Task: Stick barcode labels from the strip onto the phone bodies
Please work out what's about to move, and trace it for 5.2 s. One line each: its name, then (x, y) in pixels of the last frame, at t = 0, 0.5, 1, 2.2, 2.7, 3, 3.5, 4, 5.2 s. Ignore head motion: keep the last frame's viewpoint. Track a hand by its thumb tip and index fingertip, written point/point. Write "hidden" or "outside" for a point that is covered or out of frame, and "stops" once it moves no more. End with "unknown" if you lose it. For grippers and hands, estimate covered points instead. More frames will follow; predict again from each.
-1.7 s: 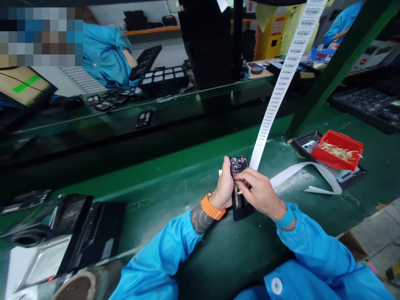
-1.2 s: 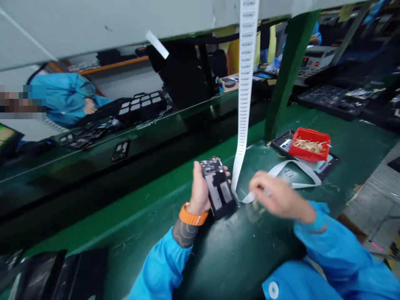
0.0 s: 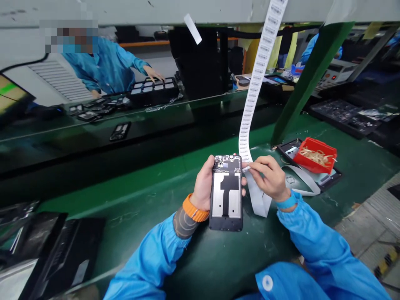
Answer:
black phone body: (226, 193) (215, 181) (203, 180) (189, 185) (204, 199) (205, 200) (208, 200) (211, 201) (220, 193)
small white sticker sheet: hidden hidden hidden (217, 193) (228, 187) (225, 188) (226, 187) (225, 190) (222, 176)
small barcode label: (246, 169) (243, 173) (202, 207) hidden hidden hidden hidden hidden hidden
left hand: (214, 154)/(244, 164) (211, 165)/(214, 166) (188, 160)/(213, 164) (184, 174)/(205, 166) (208, 201)/(218, 194) (208, 202)/(222, 188) (204, 189)/(222, 194) (205, 183)/(225, 193) (214, 166)/(224, 169)
right hand: (253, 169)/(246, 168) (244, 172)/(247, 173) (202, 205)/(206, 209) (216, 182)/(217, 183) (225, 179)/(225, 178) (227, 179)/(226, 183) (229, 177)/(226, 180) (228, 176)/(225, 180) (219, 185)/(225, 188)

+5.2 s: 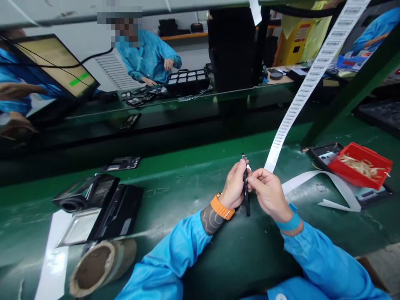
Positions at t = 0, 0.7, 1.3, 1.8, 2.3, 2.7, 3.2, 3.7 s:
black phone body: (246, 185) (245, 185) (241, 162) (242, 172) (246, 183) (250, 190) (250, 190) (246, 186)
small white sticker sheet: (249, 169) hidden hidden (247, 169) (248, 172) (246, 178) (242, 186) (247, 170)
right hand: (246, 177)/(251, 181) (247, 178)/(252, 180) (242, 175)/(255, 168) (253, 186)/(254, 187) (255, 197)/(250, 195) (263, 214)/(266, 217) (257, 208)/(260, 209) (245, 204)/(248, 174)

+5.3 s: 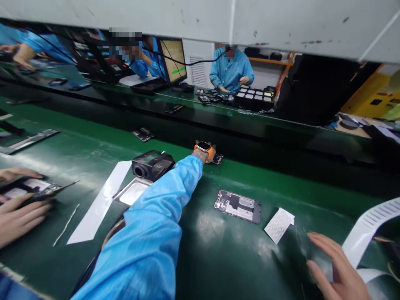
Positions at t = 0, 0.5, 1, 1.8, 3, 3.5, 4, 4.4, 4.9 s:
black phone body: (214, 158) (213, 154) (231, 160) outside outside outside (296, 286) (337, 280) (323, 229)
long white barcode label strip: (362, 229) (382, 243) (334, 221) (367, 238) (350, 221) (378, 240) (364, 232) (367, 230) (363, 224)
small barcode label: hidden hidden hidden hidden hidden hidden hidden (387, 259) (307, 261)
left hand: (215, 156)/(214, 150) (213, 162)/(214, 148) (230, 167)/(232, 155) outside/(323, 274) (377, 267)/(361, 239) outside/(290, 267) (277, 294)/(285, 260) (337, 276)/(324, 251) (296, 198)/(330, 218)
right hand: (310, 260)/(308, 238) (346, 253)/(349, 241) (358, 244)/(362, 244) (366, 257)/(356, 257) (381, 268)/(379, 266) outside (380, 259)/(382, 256) (387, 266)/(390, 255) (310, 260)/(308, 264)

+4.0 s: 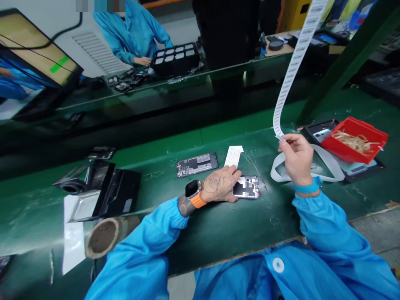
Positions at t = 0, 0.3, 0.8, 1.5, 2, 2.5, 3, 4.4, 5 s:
black phone body: (242, 187) (248, 167) (234, 143) (223, 141) (206, 146) (222, 159) (236, 166) (228, 175) (232, 166)
small white sticker sheet: (234, 157) (234, 157) hidden hidden (230, 160) (249, 163) (261, 165) (249, 172) (249, 172)
small barcode label: hidden (280, 138) (236, 169) (228, 164) hidden hidden hidden hidden hidden
left hand: (237, 199)/(239, 179) (253, 166)/(252, 157) (221, 133)/(246, 133) (209, 127)/(231, 130) (206, 132)/(206, 145) (207, 142)/(234, 139) (231, 159)/(236, 150) (233, 157)/(246, 165) (224, 138)/(241, 144)
right hand: (280, 141)/(282, 138) (279, 142)/(282, 134) (236, 168)/(238, 171) (245, 158)/(255, 160) (235, 151)/(236, 150) (249, 150)/(247, 150) (253, 151)/(252, 148) (253, 159)/(252, 162) (235, 162)/(241, 164)

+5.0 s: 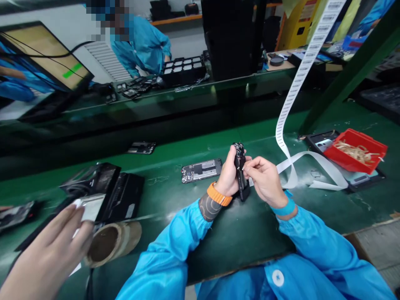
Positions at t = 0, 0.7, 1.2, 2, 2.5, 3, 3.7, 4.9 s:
black phone body: (241, 172) (240, 171) (243, 172) (239, 173) (242, 174) (241, 184) (240, 177) (235, 174)
left hand: (233, 145)/(249, 151) (223, 145)/(251, 146) (225, 144)/(251, 148) (223, 148)/(250, 147) (228, 149)/(252, 151) (247, 170)/(254, 153) (242, 152)/(250, 156) (220, 145)/(244, 156)
right hand: (244, 168)/(249, 170) (262, 158)/(269, 157) (264, 155)/(268, 154) (263, 159)/(264, 155) (248, 169)/(251, 161) (250, 169)/(264, 145) (250, 169)/(245, 166) (253, 179)/(256, 184)

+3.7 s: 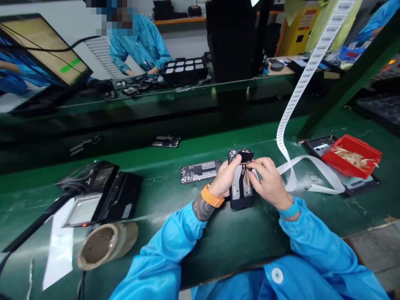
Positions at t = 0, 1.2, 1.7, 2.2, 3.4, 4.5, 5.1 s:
black phone body: (241, 179) (235, 176) (242, 180) (247, 182) (243, 174) (192, 199) (196, 201)
left hand: (243, 154)/(250, 158) (221, 147)/(244, 158) (229, 150)/(249, 159) (233, 150)/(251, 158) (222, 148)/(246, 149) (109, 201)/(133, 181) (147, 202)/(172, 177)
right hand: (250, 171)/(245, 168) (254, 181)/(256, 186) (241, 174)/(234, 173) (239, 176)/(238, 180) unknown

